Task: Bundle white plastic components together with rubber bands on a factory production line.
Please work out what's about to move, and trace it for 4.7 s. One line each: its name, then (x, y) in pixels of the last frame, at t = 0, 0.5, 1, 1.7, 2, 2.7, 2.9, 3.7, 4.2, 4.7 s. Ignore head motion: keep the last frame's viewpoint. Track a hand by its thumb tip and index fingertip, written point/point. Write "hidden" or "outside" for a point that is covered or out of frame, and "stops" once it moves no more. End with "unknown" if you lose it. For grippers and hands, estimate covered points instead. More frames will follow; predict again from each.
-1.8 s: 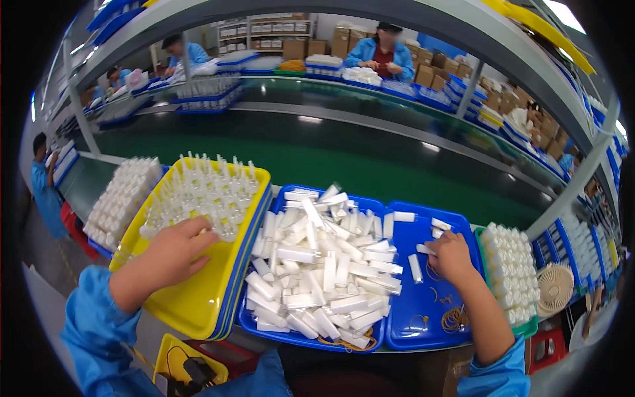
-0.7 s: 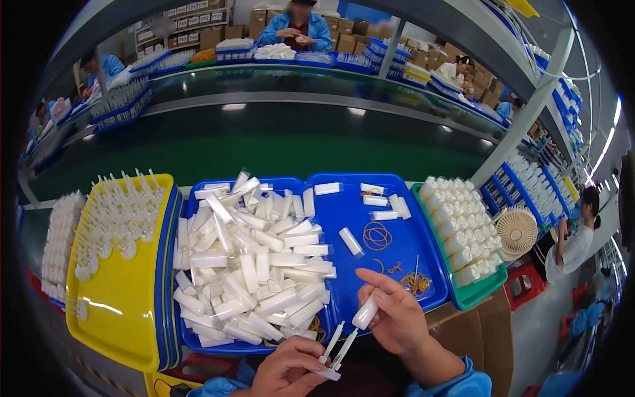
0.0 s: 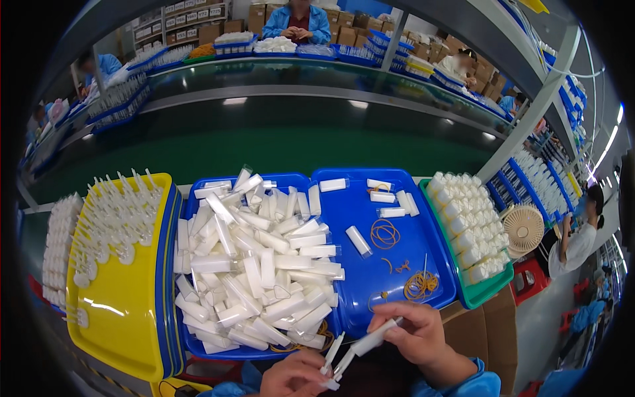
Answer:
white pronged plastic base: (331, 380) (308, 382) (265, 375) (327, 362) (329, 367) (324, 375) (316, 373) (299, 373) (332, 368) (329, 373)
white plastic tube: (373, 339) (350, 361) (285, 345) (346, 340) (349, 346) hidden hidden (325, 342) (357, 343) (353, 349)
white plastic tube: hidden hidden hidden (364, 293) (369, 300) (362, 345) (345, 356) (314, 344) (336, 338) (331, 343)
white plastic tube: hidden hidden hidden hidden hidden hidden hidden (317, 232) (359, 301) (364, 309)
left hand: (327, 385)/(323, 381) (301, 390)/(300, 388) (266, 380)/(250, 366) (332, 366)/(331, 366) (332, 370)/(331, 366) (316, 388)/(328, 395) (313, 388)/(318, 388) (313, 381)/(302, 367) (332, 369)/(333, 368) (328, 375)/(330, 375)
right hand: (383, 334)/(373, 307) (359, 362)/(349, 341) (297, 273)/(288, 256) (373, 285)/(374, 276) (376, 295)/(366, 277) (362, 350)/(357, 341) (343, 360)/(339, 354) (332, 238)/(323, 221) (358, 284)/(346, 278) (363, 301)/(362, 294)

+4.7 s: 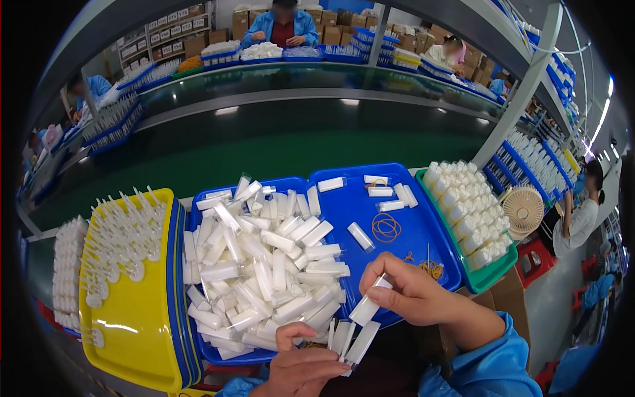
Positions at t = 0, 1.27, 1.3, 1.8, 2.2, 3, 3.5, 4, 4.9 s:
white pronged plastic base: (342, 367) (306, 375) (306, 375) (329, 366) (347, 364) (363, 370) (357, 379) (351, 387) (343, 390)
white plastic tube: (370, 302) (313, 338) (313, 338) (317, 328) (335, 325) (358, 338) hidden hidden hidden
white plastic tube: hidden (279, 237) (276, 238) (333, 268) (364, 290) (389, 331) hidden hidden hidden
orange rubber band: (386, 228) (386, 228) (386, 228) (386, 228) (386, 228) (386, 228) (386, 228) (381, 228) (386, 333)
left hand: (341, 369)/(343, 369) (310, 374)/(299, 368) (311, 373)/(299, 368) (336, 369)/(332, 362) (346, 361)/(345, 360) (362, 369)/(366, 360) outside/(393, 354) outside/(371, 386) outside/(371, 391)
right hand: (369, 294)/(367, 287) (287, 254)/(274, 235) (283, 242)/(271, 221) (327, 276)/(314, 222) (365, 280)/(335, 253) (387, 323)/(368, 296) outside (377, 215)/(377, 211) (397, 301)/(389, 300)

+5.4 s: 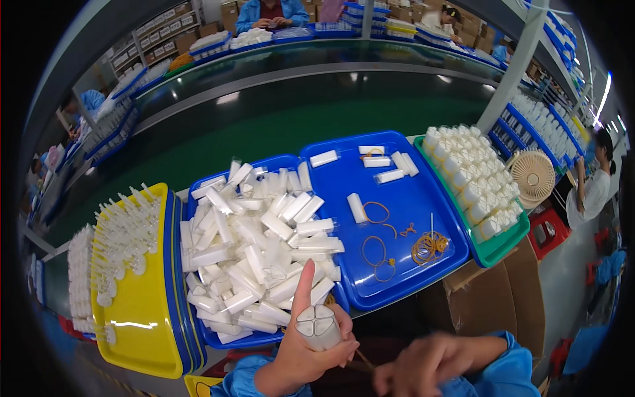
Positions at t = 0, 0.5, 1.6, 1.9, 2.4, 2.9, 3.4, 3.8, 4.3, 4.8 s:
white pronged plastic base: (319, 330) (372, 340) (545, 212) hidden hidden hidden hidden hidden hidden hidden
white pronged plastic base: hidden hidden hidden hidden hidden (133, 347) (320, 348) (360, 346) (356, 355) (297, 364)
white plastic tube: hidden hidden hidden hidden hidden (311, 222) (379, 250) (388, 279) (385, 302) (296, 336)
orange rubber band: (364, 360) (359, 336) (544, 212) hidden hidden hidden hidden hidden hidden hidden
left hand: (358, 343)/(302, 267) (383, 367)/(338, 286) (205, 372)/(198, 342) (123, 317)/(111, 293) (137, 281)/(135, 268) (141, 355)/(131, 341) (322, 357)/(316, 336) (359, 355)/(364, 350) (352, 357)/(357, 352) (299, 362)/(288, 353)
right hand: (432, 392)/(407, 396) (370, 358)/(365, 328) (549, 216)/(560, 209) (518, 196)/(524, 192) (431, 226)/(426, 207) (316, 226)/(310, 213) (383, 259)/(374, 233) (387, 265)/(370, 241) (383, 297)/(370, 257) (305, 301)/(284, 261)

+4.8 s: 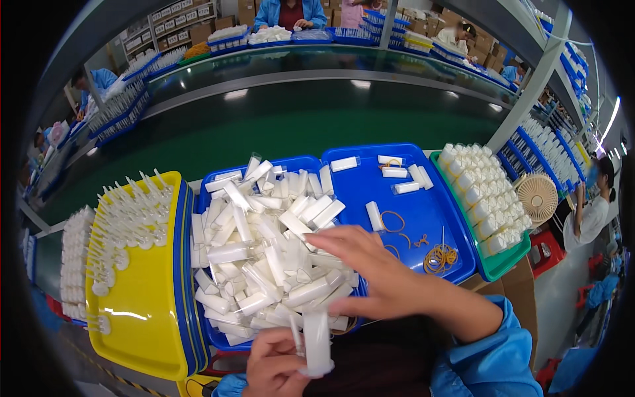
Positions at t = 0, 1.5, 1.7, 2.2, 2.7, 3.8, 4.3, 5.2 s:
white pronged plastic base: (316, 369) (353, 367) (345, 378) (318, 360) (321, 358) (349, 370) (312, 363) (340, 359)
white plastic tube: (316, 340) (370, 357) (361, 349) (336, 326) (344, 327) hidden hidden hidden
white plastic tube: hidden (387, 325) (373, 347) (326, 326) (335, 327) hidden hidden hidden
white plastic tube: hidden hidden hidden (315, 210) (325, 221) (374, 338) (314, 330) (329, 319)
left hand: (318, 367)/(307, 358) (351, 370)/(360, 372) (346, 375)/(340, 364) (325, 358)/(313, 351) (329, 363)/(320, 352) (346, 385)/(349, 376) (318, 367)/(302, 354) (353, 359)/(345, 350)
right hand: (332, 306)/(313, 264) (385, 307)/(383, 301) (370, 337)/(366, 330) (323, 229)/(315, 210) (335, 233)/(329, 221) (385, 345)/(364, 335) (310, 282)/(297, 242) (339, 264)/(316, 228)

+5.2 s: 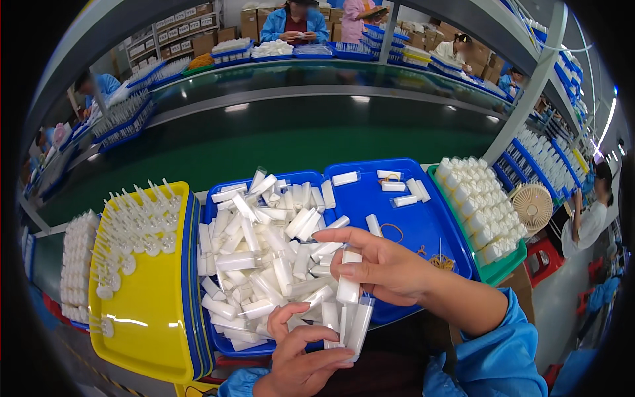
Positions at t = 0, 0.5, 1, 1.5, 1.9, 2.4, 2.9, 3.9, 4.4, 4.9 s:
white pronged plastic base: (341, 361) (360, 371) (368, 371) (375, 371) (366, 356) (359, 350) (350, 341) (527, 254) (500, 266) (495, 267)
white plastic tube: (330, 324) (352, 332) hidden hidden hidden hidden hidden hidden hidden hidden
white plastic tube: (349, 277) (379, 299) (375, 370) hidden hidden hidden hidden hidden hidden hidden
orange rubber band: (387, 269) (387, 269) (387, 269) (388, 269) (390, 259) (402, 344) (394, 356) (521, 256) hidden hidden
left hand: (354, 361)/(346, 352) (366, 371)/(362, 364) (372, 391)/(358, 353) (388, 386)/(387, 367) (382, 371)/(375, 353) outside (386, 355)/(315, 280) unknown
right hand: (341, 271)/(318, 239) (372, 293)/(353, 260) (393, 392)/(380, 373) (383, 265)/(382, 258) (399, 262)/(400, 259) (410, 319)/(405, 317) (440, 396)/outside (523, 261)/(535, 249) (490, 272)/(500, 260) (514, 248)/(511, 254)

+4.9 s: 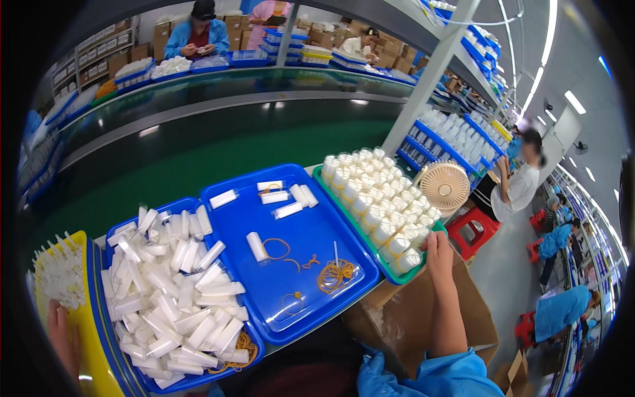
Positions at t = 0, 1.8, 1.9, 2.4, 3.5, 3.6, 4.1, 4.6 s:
white pronged plastic base: hidden (281, 364) (279, 366) (274, 393) (263, 371) (265, 370) (283, 385) (256, 393)
white plastic tube: (257, 246) (293, 312) (295, 315) (291, 364) (274, 345) (275, 345) (304, 366) (284, 362)
white plastic tube: hidden hidden hidden hidden (258, 295) (259, 297) (286, 331) (272, 384)
left hand: (65, 329)/(59, 310) (281, 375)/(286, 373) (278, 375)/(284, 372) (274, 393)/(274, 387) (265, 374)/(264, 372) (266, 374)/(265, 371) (279, 393)/(287, 394) outside
right hand: (431, 234)/(429, 240) (289, 289)/(269, 281) (290, 291)/(273, 290) (284, 364)/(284, 358) (237, 298)/(236, 252) (238, 300)/(235, 251) (282, 327)/(281, 323) (270, 389)/(263, 385)

